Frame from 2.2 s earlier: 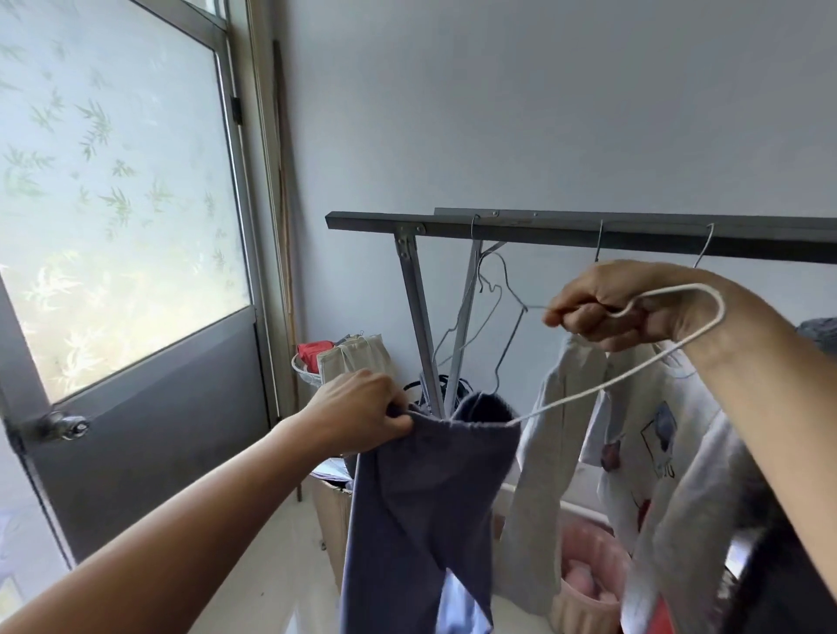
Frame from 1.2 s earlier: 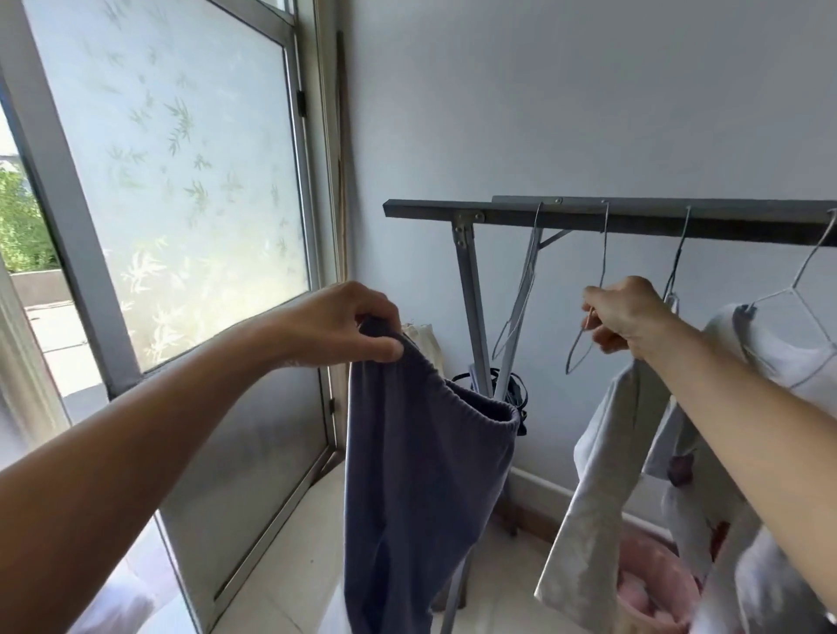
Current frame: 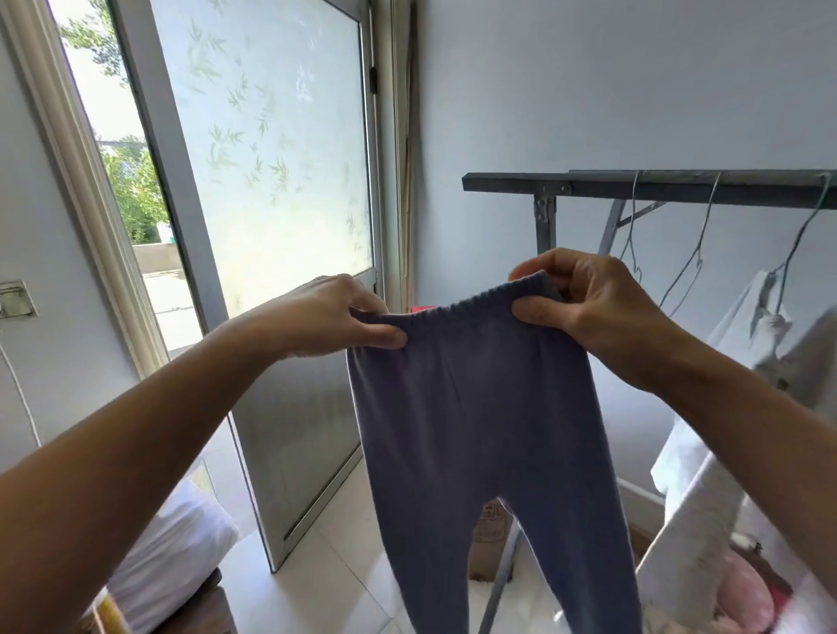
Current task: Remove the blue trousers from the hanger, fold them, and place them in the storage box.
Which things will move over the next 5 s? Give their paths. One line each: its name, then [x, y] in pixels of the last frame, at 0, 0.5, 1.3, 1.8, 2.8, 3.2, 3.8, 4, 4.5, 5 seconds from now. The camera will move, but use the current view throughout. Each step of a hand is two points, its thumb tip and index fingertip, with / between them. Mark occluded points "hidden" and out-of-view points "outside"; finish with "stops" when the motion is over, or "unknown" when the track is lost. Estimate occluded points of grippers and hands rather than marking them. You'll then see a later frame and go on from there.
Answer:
blue trousers: [484, 451] [496, 454] [507, 433] [534, 421] [517, 334] [498, 353] [452, 453] [458, 439] [468, 417] [472, 422]
left hand: [410, 338]/[390, 347] [465, 363]/[458, 361] [472, 310]/[485, 281] [498, 240]/[481, 231] [462, 366]/[459, 340] [475, 419]/[478, 405] [448, 321]/[456, 324] [446, 322]/[454, 321] [444, 317]/[420, 306] [441, 343]/[443, 328]
right hand: [510, 306]/[510, 282] [531, 319]/[521, 298] [549, 300]/[579, 285] [555, 266]/[551, 256] [558, 145]/[560, 133] [541, 154]/[539, 150] [549, 302]/[504, 344] [531, 293]/[491, 344] [499, 307]/[514, 268] [508, 331]/[502, 322]

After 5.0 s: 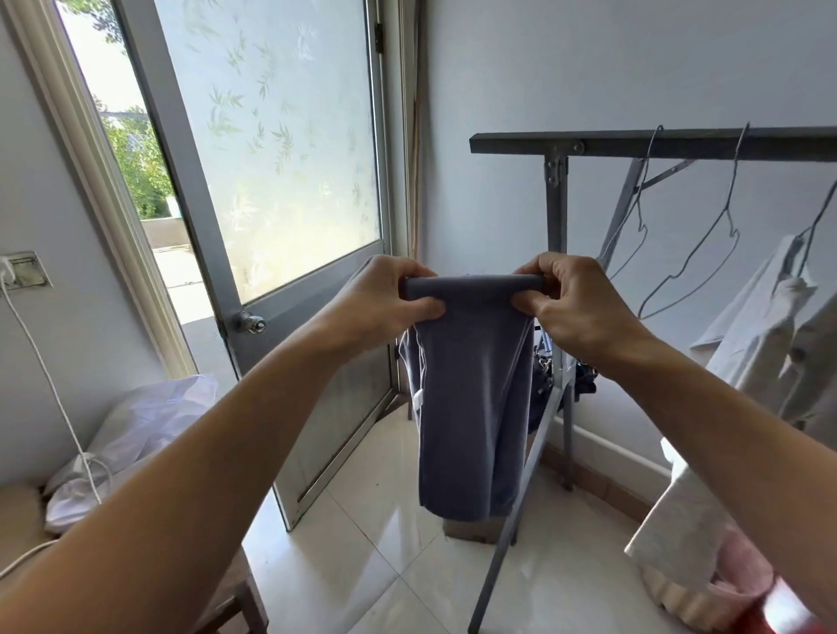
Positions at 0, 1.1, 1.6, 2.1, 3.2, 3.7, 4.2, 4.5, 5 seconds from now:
blue trousers: [473, 386] [428, 418] [474, 366] [472, 403] [471, 427] [486, 497] outside outside outside
left hand: [442, 307]/[445, 292] [460, 332]/[453, 317] [466, 260]/[459, 282] [460, 361]/[462, 374] [438, 359]/[429, 343] [471, 504]/[434, 454] outside outside outside
right hand: [512, 294]/[506, 285] [475, 325]/[479, 312] [482, 324]/[476, 316] [511, 311]/[491, 315] [498, 351]/[496, 355] [505, 496]/[497, 493] outside outside outside

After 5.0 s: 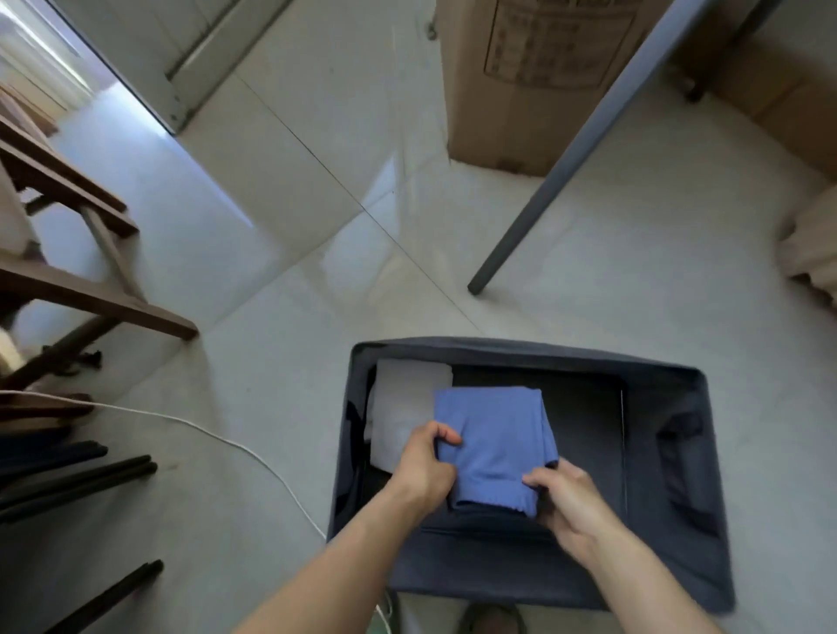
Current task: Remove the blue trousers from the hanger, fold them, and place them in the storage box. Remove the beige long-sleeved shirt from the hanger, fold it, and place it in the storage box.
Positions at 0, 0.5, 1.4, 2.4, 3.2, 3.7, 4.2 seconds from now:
blue trousers: [493, 444] [442, 418] [315, 478] hidden hidden hidden hidden
left hand: [438, 479]/[457, 450] [394, 444]/[408, 411] unknown
right hand: [524, 487]/[526, 470] [465, 450]/[465, 428] outside/[621, 551] unknown

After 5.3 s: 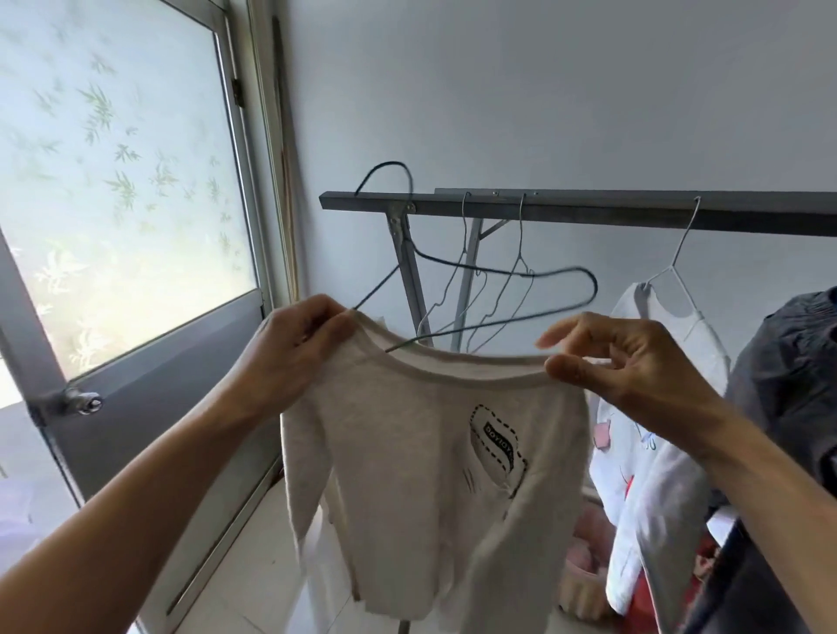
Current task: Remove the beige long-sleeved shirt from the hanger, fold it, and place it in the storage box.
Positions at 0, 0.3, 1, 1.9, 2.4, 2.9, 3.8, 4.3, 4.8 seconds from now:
beige long-sleeved shirt: [438, 484] [345, 501] [392, 485] [363, 424] [382, 426] [393, 409] [322, 444] [386, 479] [330, 482]
green wire hanger: [438, 290] [446, 322] [593, 333] [639, 302] [676, 302] [540, 294] [438, 278] stops
left hand: [351, 313]/[352, 335] [382, 339]/[373, 354] [384, 340]/[382, 360] [395, 310]/[386, 318] [413, 299]/[407, 308] [414, 282]/[405, 292] [357, 294]/[352, 302] [339, 345]/[354, 353] [262, 341]/[266, 356]
right hand: [552, 354]/[574, 360] [503, 319]/[512, 309] [597, 272]/[596, 283] [652, 276]/[655, 293] [674, 262]/[668, 281] [534, 271]/[537, 272] [355, 322]/[348, 329] [349, 323]/[349, 344] [450, 375]/[454, 380]

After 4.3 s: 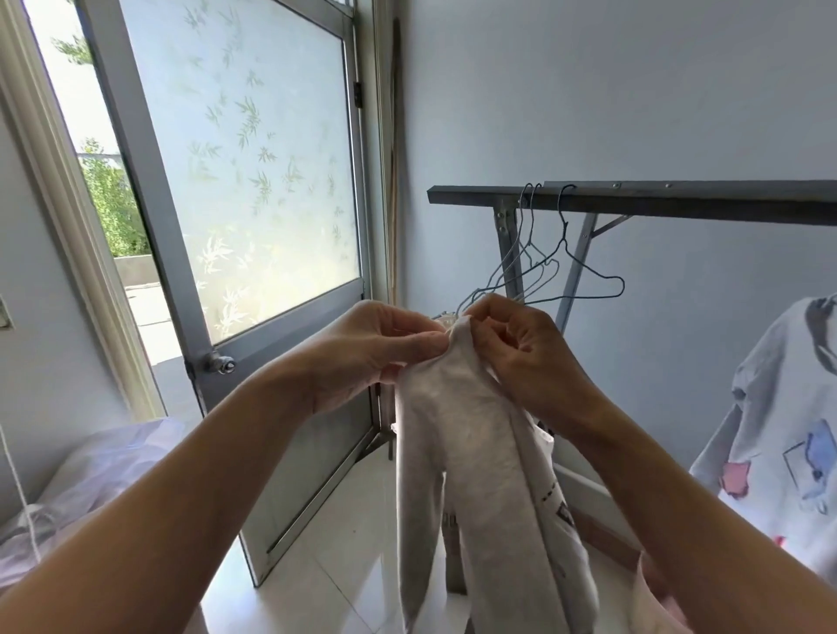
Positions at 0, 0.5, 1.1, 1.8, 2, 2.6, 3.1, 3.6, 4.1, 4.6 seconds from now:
beige long-sleeved shirt: [484, 484] [425, 474] [442, 501] [462, 541] [463, 563] [476, 521] [442, 478] [450, 469] [433, 488] [473, 548]
left hand: [446, 340]/[458, 350] [373, 328]/[375, 344] [355, 338]/[357, 355] [458, 372]/[457, 393] [441, 366]/[476, 397] [513, 379]/[490, 384] [497, 331]/[454, 348] [484, 288]/[492, 336] [485, 276]/[453, 292] [457, 466]/[414, 392]
right hand: [456, 318]/[455, 340] [557, 384]/[560, 390] [537, 362]/[546, 386] [462, 368]/[464, 394] [440, 384]/[455, 405] [511, 391]/[502, 398] [538, 371]/[516, 400] [480, 339]/[473, 359] [457, 430]/[453, 420] [489, 436]/[491, 410]

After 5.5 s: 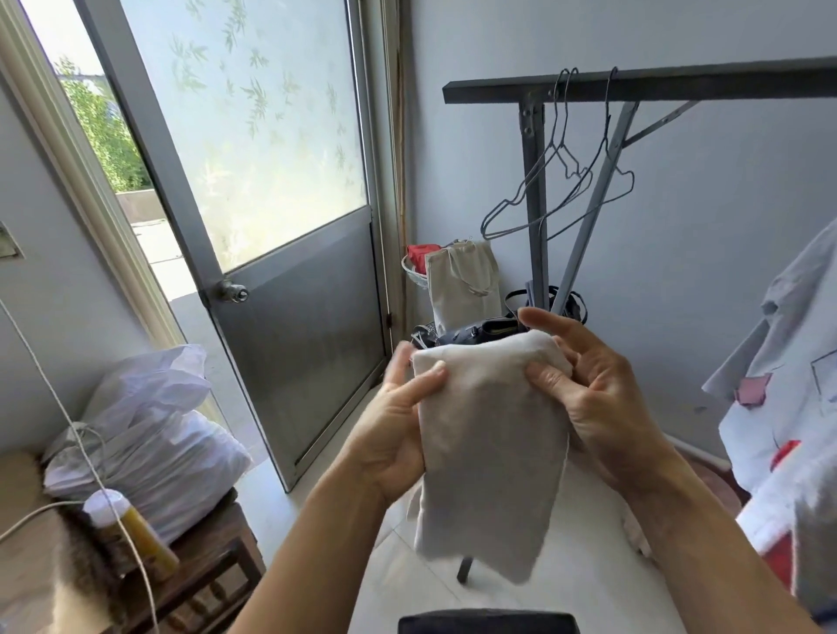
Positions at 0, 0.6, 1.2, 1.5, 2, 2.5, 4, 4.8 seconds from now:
beige long-sleeved shirt: [490, 451] [479, 465] [483, 453] [492, 393] [489, 421] [509, 412] [471, 416] [436, 458]
left hand: [463, 375]/[451, 349] [442, 366]/[448, 324] [452, 378]/[460, 342] [435, 305]/[447, 319] [464, 350]/[466, 359] [487, 428]/[483, 332] [414, 372]/[420, 383] [412, 403]/[425, 419]
right hand: [521, 364]/[514, 316] [510, 381]/[507, 347] [514, 364]/[506, 354] [544, 299]/[535, 323] [542, 328]/[492, 349] [531, 337]/[523, 356] [492, 401]/[489, 390] [446, 428]/[436, 431]

